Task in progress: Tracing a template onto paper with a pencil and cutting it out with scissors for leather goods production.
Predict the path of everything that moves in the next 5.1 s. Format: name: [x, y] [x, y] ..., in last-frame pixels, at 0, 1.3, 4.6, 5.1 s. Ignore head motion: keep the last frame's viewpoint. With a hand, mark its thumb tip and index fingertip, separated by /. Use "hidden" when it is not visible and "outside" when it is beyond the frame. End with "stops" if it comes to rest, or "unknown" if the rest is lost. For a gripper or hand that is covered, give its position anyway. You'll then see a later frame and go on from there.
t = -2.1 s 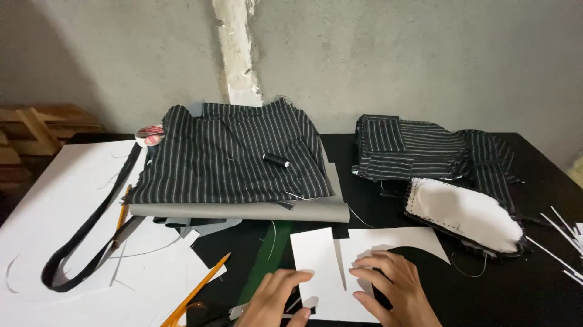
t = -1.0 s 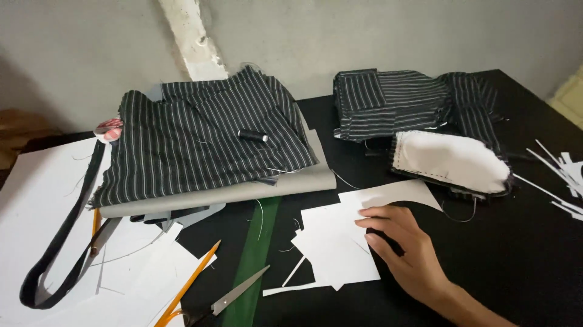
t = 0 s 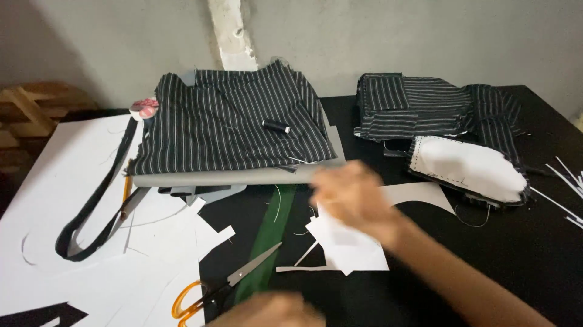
small white rectangular template card: [343, 238] [343, 238] [330, 244] [330, 243]
orange pencil with dark end: [332, 199] [388, 255] hidden hidden
thin white paper strips: [307, 252] [302, 255] [249, 209] [249, 209]
left hand: outside [311, 274]/[299, 233] [324, 278]/[325, 253] [324, 275]/[320, 254]
right hand: [317, 194]/[323, 195] [366, 269]/[352, 241] unknown

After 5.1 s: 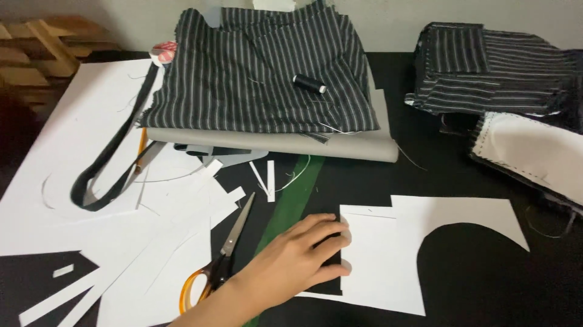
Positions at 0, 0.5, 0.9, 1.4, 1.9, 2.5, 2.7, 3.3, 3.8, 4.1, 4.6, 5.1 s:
orange pencil with dark end: hidden hidden [431, 261] [432, 264] [421, 266] [507, 249] [446, 271] [443, 268] stops
left hand: [349, 270]/[346, 246] [347, 276]/[348, 232] [348, 278]/[346, 231] [349, 276]/[343, 246] [345, 280]/[351, 212] [345, 277]/[349, 227] [346, 279]/[341, 234] [345, 281]/[326, 247] [344, 280]/[330, 239] [342, 281]/[335, 243] [342, 278]/[338, 239] [341, 278]/[334, 243]

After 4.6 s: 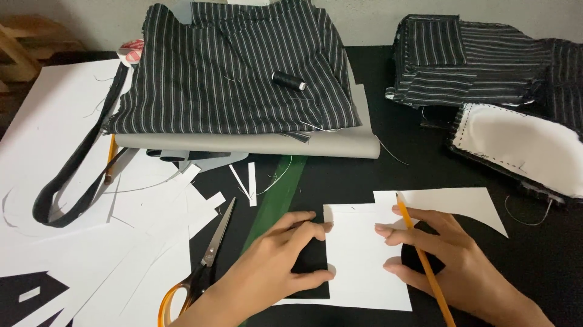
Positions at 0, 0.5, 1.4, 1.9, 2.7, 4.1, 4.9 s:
orange pencil with dark end: [425, 261] [424, 261] [426, 262] [440, 261] [419, 259] [395, 176] [448, 182]
left hand: [329, 276]/[324, 236] [328, 276]/[320, 241] [339, 279]/[336, 234] [341, 276]/[341, 242] [353, 270]/[356, 237] [353, 256]/[362, 234] [364, 259]/[373, 232]
right hand: [390, 270]/[383, 244] [389, 269]/[384, 246] [390, 268]/[386, 246] [399, 255]/[394, 230] [389, 263]/[385, 235] [347, 195]/[339, 209] [394, 197]/[390, 217]

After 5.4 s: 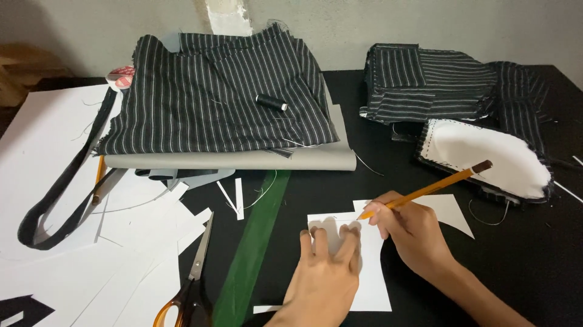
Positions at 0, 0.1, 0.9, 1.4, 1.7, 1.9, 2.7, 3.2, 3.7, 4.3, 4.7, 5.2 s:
orange pencil with dark end: [424, 191] [426, 191] [426, 194] [424, 194] [427, 196] [428, 203] [423, 233] [423, 240] [416, 283] [413, 277] [409, 275] [404, 275]
left hand: [350, 267]/[354, 229] [350, 268]/[353, 234] [347, 278]/[347, 247] [346, 277]/[346, 253] [347, 276]/[348, 244] [343, 270]/[345, 249] [364, 271]/[343, 239] [348, 290]/[343, 254] [312, 299]/[343, 240] stops
right hand: [378, 205]/[375, 229] [378, 205]/[377, 231] [377, 209]/[386, 240] [375, 208]/[389, 241] [377, 211]/[382, 239] [379, 218]/[371, 229] [380, 260]/[380, 277] [379, 268]/[382, 291] [350, 299]/[357, 297] [342, 295]/[337, 289] stops

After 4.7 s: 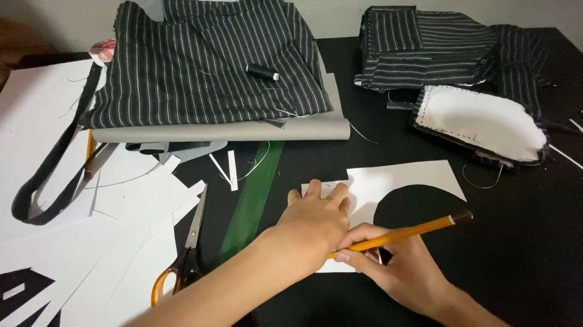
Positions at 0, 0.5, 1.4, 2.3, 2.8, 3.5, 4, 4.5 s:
small white rectangular template card: [331, 223] [331, 223] [334, 223] [332, 223] [277, 218] stops
white paper with curved cutout: [363, 211] [363, 211] [363, 211] [363, 211] [348, 214] [380, 218] [328, 110] [273, 153]
orange pencil with dark end: [402, 234] [401, 234] [457, 224] [495, 226] [423, 239] [396, 148] [386, 100] [386, 100]
left hand: [309, 262]/[338, 208] [311, 263]/[339, 205] [293, 252]/[338, 209] [293, 237]/[335, 211] [280, 224]/[287, 208] [347, 229]/[334, 193] [289, 134]/[305, 118] [231, 160]/[242, 135]
right hand: [337, 255]/[333, 253] [337, 256]/[332, 254] [387, 246]/[387, 252] [412, 222]/[399, 222] [404, 227]/[395, 194] [404, 148]/[405, 146] [445, 167]/[444, 141] [341, 160]/[331, 147]

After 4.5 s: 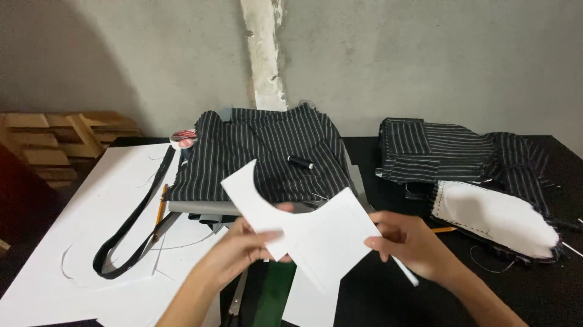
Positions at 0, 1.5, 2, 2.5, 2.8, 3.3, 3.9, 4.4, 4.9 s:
white paper with curved cutout: [310, 233] [274, 210] [286, 175] [311, 189] [314, 193] stops
orange-handled scissors: [235, 309] hidden hidden [387, 285] [392, 282] [389, 284] stops
left hand: [280, 237]/[287, 216] [247, 208]/[209, 182] [282, 193]/[266, 154] [314, 224]/[311, 190] [315, 228]/[311, 194] [317, 229]/[313, 196] stops

